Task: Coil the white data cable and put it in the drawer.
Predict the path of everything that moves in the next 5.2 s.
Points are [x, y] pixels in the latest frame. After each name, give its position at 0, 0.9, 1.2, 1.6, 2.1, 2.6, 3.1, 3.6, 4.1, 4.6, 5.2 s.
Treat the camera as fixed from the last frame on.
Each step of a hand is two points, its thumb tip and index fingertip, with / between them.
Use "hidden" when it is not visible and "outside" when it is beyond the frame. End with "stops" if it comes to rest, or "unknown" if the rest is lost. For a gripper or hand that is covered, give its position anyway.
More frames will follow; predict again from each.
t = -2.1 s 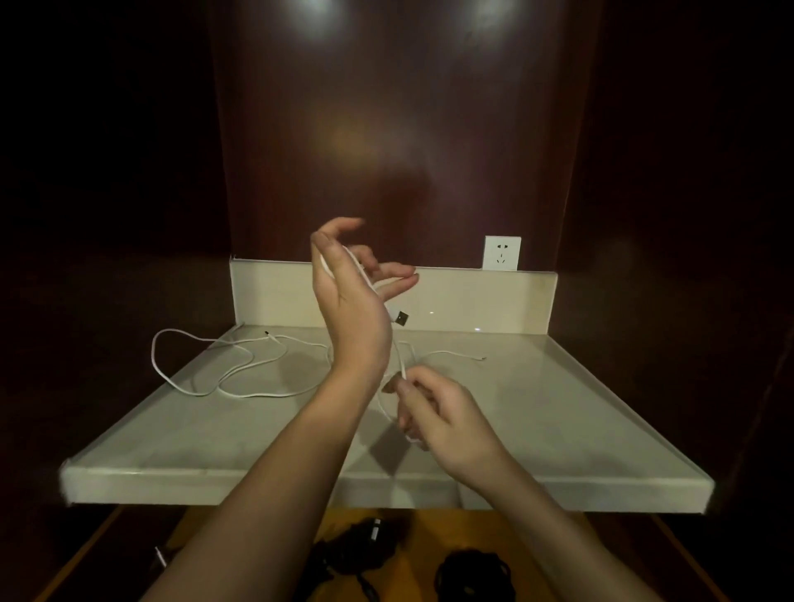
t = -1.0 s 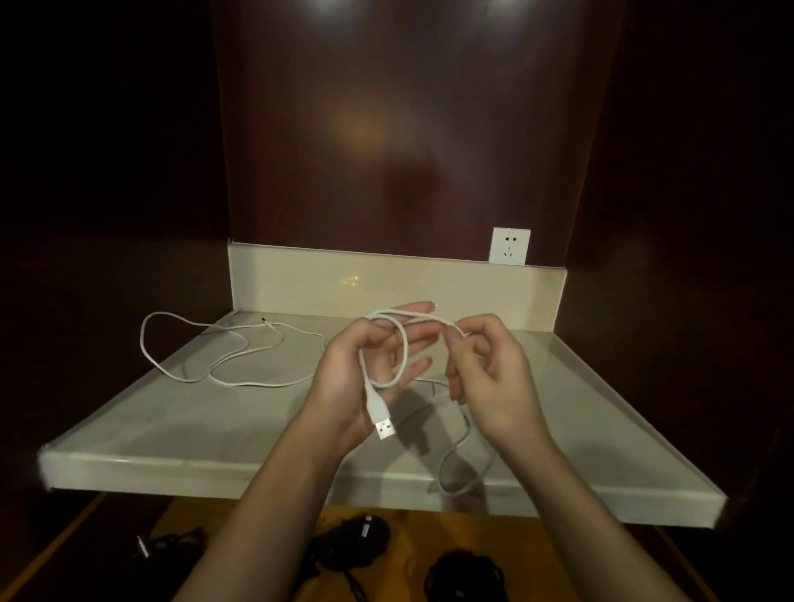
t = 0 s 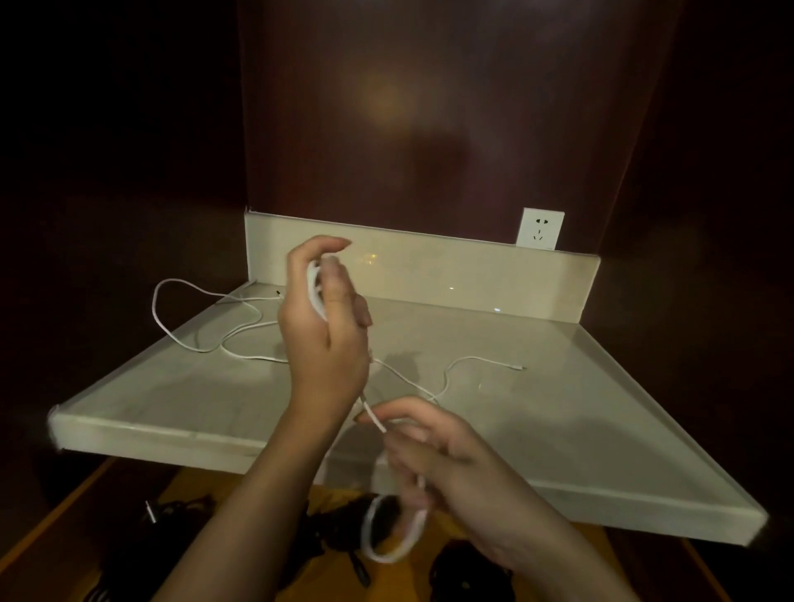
white USB data cable: [360, 391] [401, 332] [401, 326] [375, 333] [366, 317] [425, 351] [400, 349] [396, 316] [381, 314] [413, 359] [410, 344]
left hand: [326, 258]/[347, 244] [416, 321]/[458, 309] [409, 305]/[457, 286] [349, 286]/[382, 286] [377, 283]/[396, 270] [480, 380]/[469, 389] [418, 327]/[462, 324] [369, 260]/[418, 279] [406, 289]/[406, 293] [454, 415]/[445, 397] [420, 337]/[467, 336]
right hand: [384, 433]/[359, 426] [478, 315]/[475, 310] [445, 344]/[434, 363] [389, 395]/[394, 363] [402, 415]/[417, 435] [427, 348]/[453, 347] [463, 311]/[469, 328] [430, 357]/[421, 378] [385, 410]/[380, 416] [400, 374]/[463, 373] [456, 299]/[474, 309]

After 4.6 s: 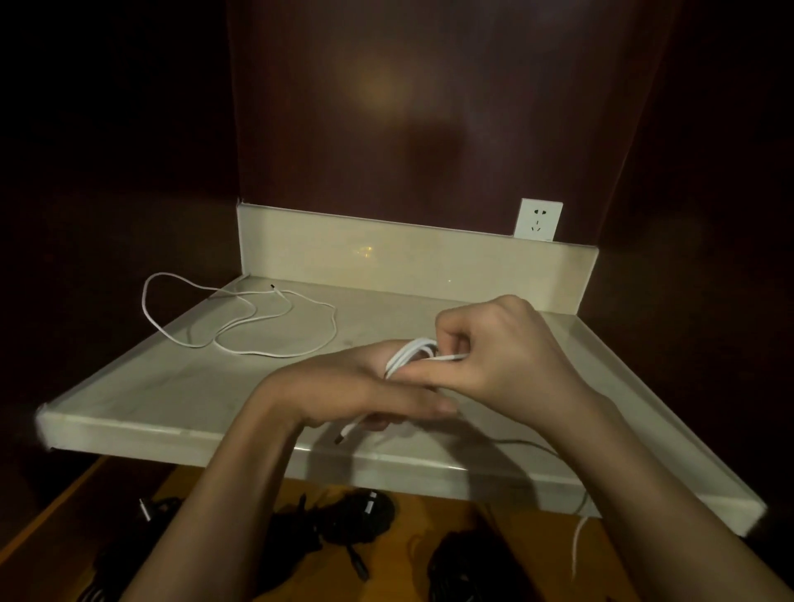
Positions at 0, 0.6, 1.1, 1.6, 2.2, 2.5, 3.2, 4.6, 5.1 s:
white USB data cable: [409, 354] [407, 338] [414, 324] [353, 306] [420, 376] [427, 367] [439, 373] [457, 348] [434, 318]
left hand: [453, 412]/[443, 392] [417, 331]/[465, 330] [417, 301]/[461, 282] [345, 261]/[353, 251] [456, 292]/[487, 366] [469, 401]/[486, 398] [446, 402]/[468, 383] [432, 293]/[449, 332] [414, 278]/[437, 311]
right hand: [396, 370]/[461, 367] [454, 292]/[472, 302] [435, 339]/[420, 336] [395, 406]/[397, 428] [419, 350]/[431, 337] [416, 351]/[453, 323] [440, 374]/[438, 355] [469, 306]/[474, 334] [467, 310]/[450, 322]

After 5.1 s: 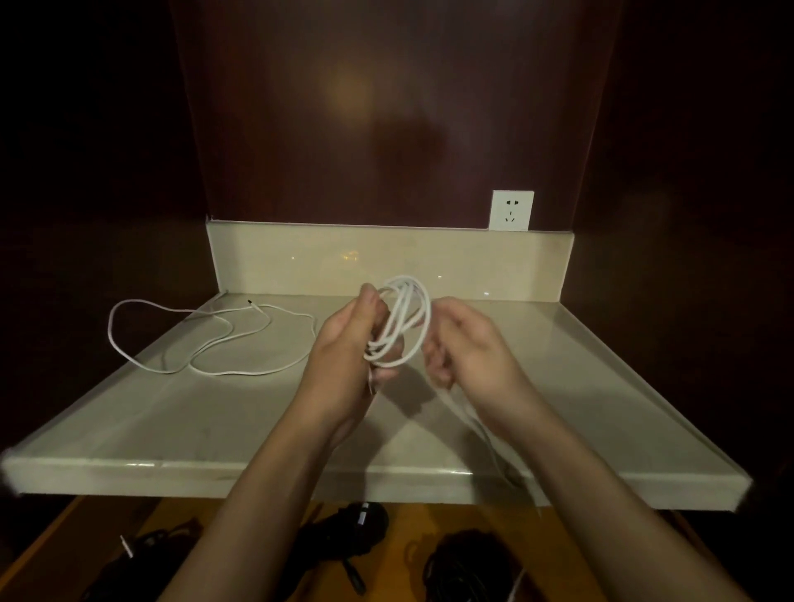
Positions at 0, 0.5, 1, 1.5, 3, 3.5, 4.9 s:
white USB data cable: [399, 323] [369, 312] [334, 296] [346, 302] [375, 330] [361, 324] [359, 339]
left hand: [373, 285]/[402, 315] [338, 279]/[343, 311] [291, 284]/[325, 304] [320, 301]/[337, 323] [362, 317]/[388, 318] [331, 297]/[336, 325] [324, 324]/[351, 336]
right hand: [433, 312]/[416, 325] [374, 422]/[386, 424] [351, 400]/[357, 416] [356, 340]/[347, 379] [384, 350]/[372, 347] [356, 406]/[366, 424] [376, 396]/[371, 369]

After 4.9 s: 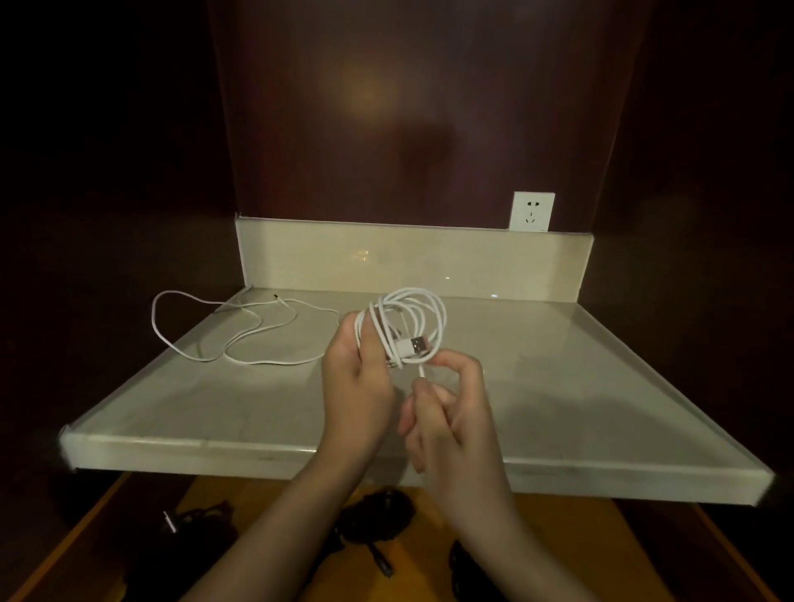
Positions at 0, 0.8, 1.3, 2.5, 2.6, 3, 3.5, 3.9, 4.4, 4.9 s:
white USB data cable: [402, 328] [398, 341] [414, 348] [400, 361] [394, 360] [392, 355] [398, 346] [393, 351] [391, 356] [383, 363]
left hand: [368, 313]/[393, 325] [371, 317]/[371, 349] [389, 338]/[394, 337] [409, 343]/[427, 309] [408, 344]/[426, 318] [410, 346]/[420, 316] [415, 337]/[425, 317] [418, 336]/[426, 330] [410, 337]/[411, 336] [400, 345]/[418, 322]
right hand: [418, 381]/[414, 356] [423, 380]/[400, 378] [456, 340]/[436, 394] [421, 347]/[408, 376] [421, 347]/[407, 377] [414, 351]/[412, 382] [422, 344]/[417, 376] [422, 339]/[421, 368] [410, 339]/[408, 329] [423, 327]/[421, 343]

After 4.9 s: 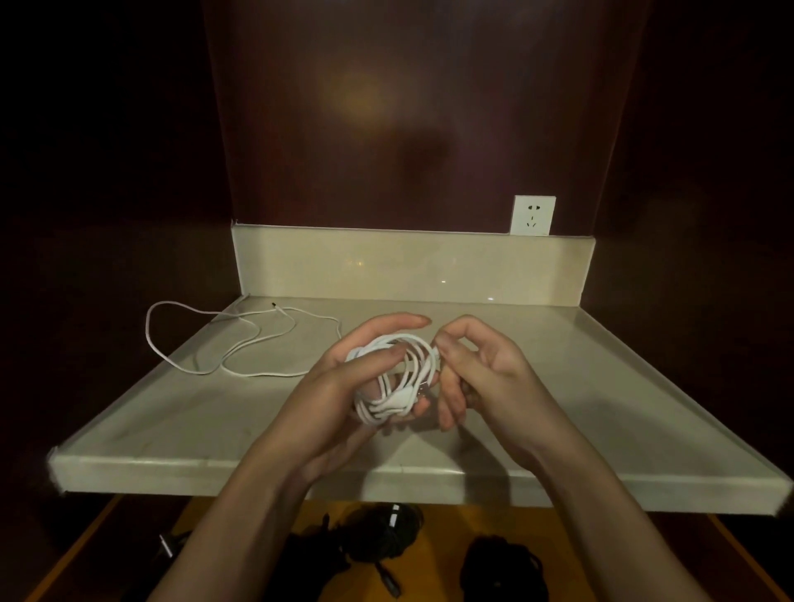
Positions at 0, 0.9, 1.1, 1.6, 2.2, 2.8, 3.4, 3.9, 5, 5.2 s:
white USB data cable: [395, 377] [387, 383] [397, 380] [427, 395] [465, 433] [505, 468] [535, 489] [539, 457] [560, 436] [566, 437]
left hand: [412, 358]/[431, 334] [413, 369]/[405, 366] [426, 377]/[414, 376] [453, 397]/[446, 374] [483, 374]/[480, 363] [504, 393]/[515, 423] [497, 421]/[519, 421] [513, 418]/[528, 414] [547, 420]/[537, 391] [554, 417]/[551, 408]
right hand: [436, 338]/[432, 355] [429, 352]/[435, 362] [439, 344]/[446, 353] [452, 353]/[455, 359] [472, 394]/[464, 384] [506, 440]/[502, 437] [522, 451]/[537, 464] [535, 424]/[562, 443] [564, 424]/[567, 422] [580, 419]/[577, 418]

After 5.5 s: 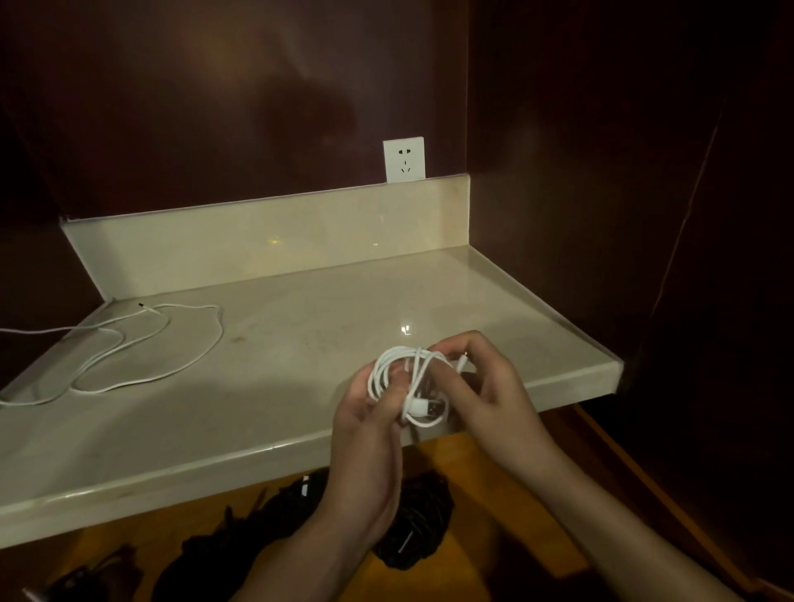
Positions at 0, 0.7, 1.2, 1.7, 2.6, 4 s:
white USB data cable: [411, 385] [508, 490] [505, 512] [518, 504] hidden hidden
thin white USB data cable: [112, 348] [112, 348] [112, 348] [112, 348] [112, 348] [170, 297]
left hand: [405, 369]/[417, 355] [504, 482]/[505, 472] [493, 488]/[486, 478] [440, 466]/[441, 479] [113, 394]/[114, 389] [93, 269]/[74, 251]
right hand: [429, 357]/[431, 359] [509, 464]/[512, 467] [493, 482]/[487, 458] [456, 470]/[447, 467] [146, 398]/[164, 397] [140, 285]/[139, 296]

